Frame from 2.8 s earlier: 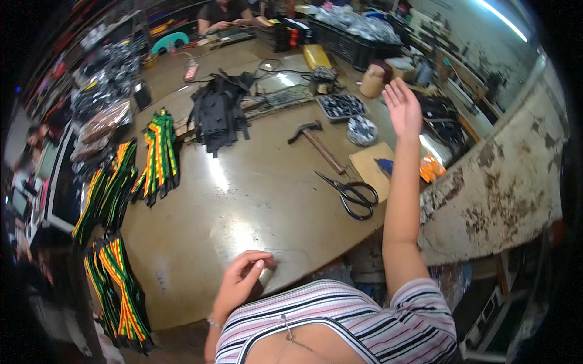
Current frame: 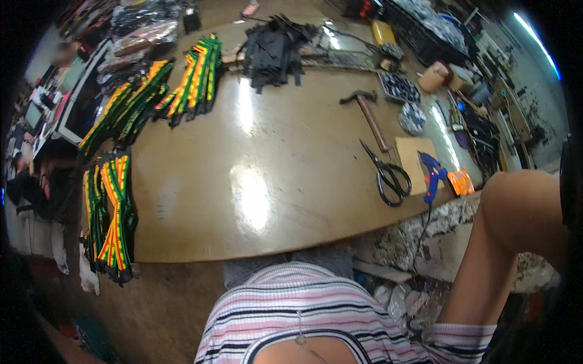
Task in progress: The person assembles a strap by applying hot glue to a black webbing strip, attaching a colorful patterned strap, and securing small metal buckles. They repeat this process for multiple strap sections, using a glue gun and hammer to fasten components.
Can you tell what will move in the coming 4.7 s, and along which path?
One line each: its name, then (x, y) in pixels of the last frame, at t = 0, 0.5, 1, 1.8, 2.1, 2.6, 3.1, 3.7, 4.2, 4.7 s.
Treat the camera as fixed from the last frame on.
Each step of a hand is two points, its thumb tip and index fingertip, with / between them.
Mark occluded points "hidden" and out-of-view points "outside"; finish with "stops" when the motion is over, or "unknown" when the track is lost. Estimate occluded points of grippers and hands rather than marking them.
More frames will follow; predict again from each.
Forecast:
bundle of green, yellow and red patterned straps: (197, 80) (197, 80) (197, 80) (197, 80) (205, 63) (203, 65) (192, 83) (187, 99) stops
pile of black webbing strips: (274, 52) (274, 52) (274, 52) (274, 52) (274, 52) (274, 52) (274, 52) (274, 52) (274, 52) (286, 40)

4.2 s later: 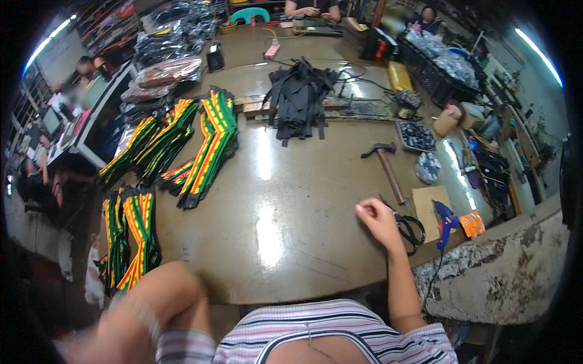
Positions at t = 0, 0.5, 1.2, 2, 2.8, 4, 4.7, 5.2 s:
pile of black webbing strips: (299, 96) (309, 90) (307, 90) (299, 103) (292, 104) stops
black scissors: (406, 227) (406, 227) (406, 227) (406, 227) (416, 244) hidden (463, 183) (463, 183)
right hand: (356, 209)/(359, 210) (358, 218)/(361, 220) (355, 225)/(357, 225) (361, 225)/(362, 223) (413, 260)/(419, 250) (437, 171)/(426, 158) (432, 179)/(430, 163) (435, 172)/(436, 160)

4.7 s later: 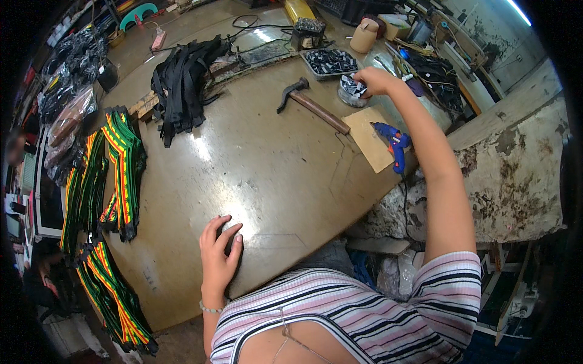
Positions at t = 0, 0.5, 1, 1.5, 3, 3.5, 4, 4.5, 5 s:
handful of black-and-white labels: (353, 86) (359, 82) (336, 55) (276, 162) (274, 158) (183, 144) (169, 128) (220, 262) (242, 288)
single black webbing strip: hidden hidden hidden hidden hidden hidden hidden (197, 216) (211, 231)
left hand: (238, 239)/(238, 228) (238, 239)/(237, 228) (232, 213)/(228, 194) (266, 139)/(276, 130) (250, 134)/(270, 128) (193, 133)/(191, 133) (174, 124)/(164, 128) (230, 253)/(232, 258) (246, 279)/(238, 278)
right hand: (366, 100)/(357, 84) (366, 92)/(363, 80) (331, 74)/(330, 71) (332, 84)/(345, 84) (299, 138)/(299, 129) outside/(284, 351) (269, 222)/(276, 220) (228, 226)/(222, 237) (180, 168)/(190, 157)

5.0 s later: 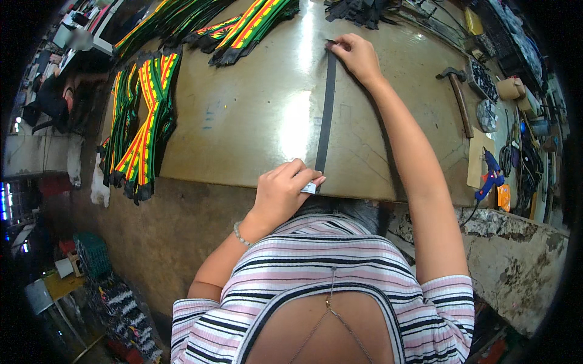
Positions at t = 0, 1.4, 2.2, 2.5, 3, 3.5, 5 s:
blue hot glue gun: (492, 174) (384, 104) (374, 119) (372, 103) (459, 106) (490, 174) (490, 174)
handful of black-and-white labels: (309, 188) (304, 203) (304, 204) (303, 204) (296, 202) (290, 202) hidden
single black webbing strip: (327, 114) (326, 96) stops
left hand: (322, 182)/(315, 176) (319, 199)/(317, 189) (318, 200)/(317, 190) (318, 200)/(317, 190) (314, 197)/(314, 188) (307, 199)/(308, 192) (290, 197)/(288, 193)
right hand: (326, 44)/(337, 44) (388, 116)/(392, 96) (372, 129)/(384, 106) (369, 115)/(379, 97) (453, 129)/(461, 120) (491, 81)/(503, 80) (531, 80)/(525, 83)

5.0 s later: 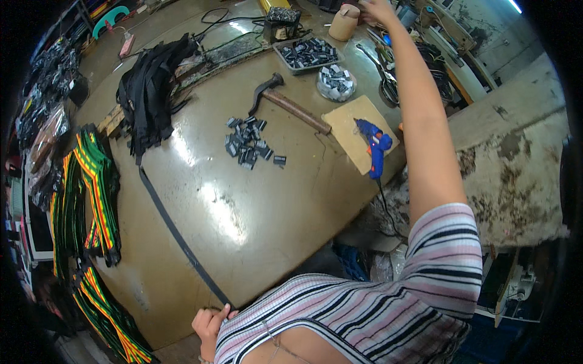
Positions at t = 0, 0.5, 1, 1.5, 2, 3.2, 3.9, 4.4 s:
single translucent glue stick: hidden hidden hidden (440, 179) (423, 172) (417, 172) stops
left hand: (230, 311)/(226, 312) (219, 322)/(221, 324) (219, 314)/(212, 320) (230, 307)/(222, 304) (232, 307)/(223, 304) (230, 312)/(220, 305) (230, 270)/(222, 273) (228, 245)/(222, 248)
right hand: outside/(353, 1) (391, 54)/(392, 54) (400, 49)/(403, 49) (409, 138)/(409, 137) (390, 145)/(394, 142) (260, 8)/(275, 2) (383, 26)/(383, 19) (372, 9)/(367, 4)

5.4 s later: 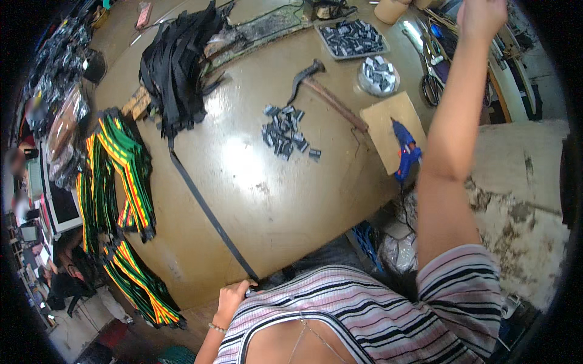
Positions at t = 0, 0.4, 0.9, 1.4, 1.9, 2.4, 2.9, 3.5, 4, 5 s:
handful of black-and-white labels: (251, 291) hidden hidden hidden (241, 295) (122, 161) (109, 175) (92, 197) (182, 312) (256, 284)
banded bundle of glue sticks: hidden (365, 75) (342, 69) (342, 93) stops
single green, yellow and red V-shaped strap: hidden hidden hidden hidden hidden hidden (123, 150) (96, 183) (186, 297) (219, 232)
left hand: (260, 290)/(250, 288) (282, 293)/(280, 292) (276, 247)/(267, 243) (263, 231)/(256, 225) (251, 291)/(251, 284) (128, 160)/(124, 165) (133, 158)/(126, 162) (97, 184)/(96, 179) (186, 307)/(164, 304) (261, 278)/(256, 272)
right hand: outside (380, 88)/(384, 72) (360, 78)/(359, 70) (314, 186)/(307, 180) (330, 253)/(325, 249) (282, 201)/(276, 199) (278, 203)/(271, 200) (267, 206)/(262, 199) (180, 293)/(162, 274) (224, 232)/(219, 224)

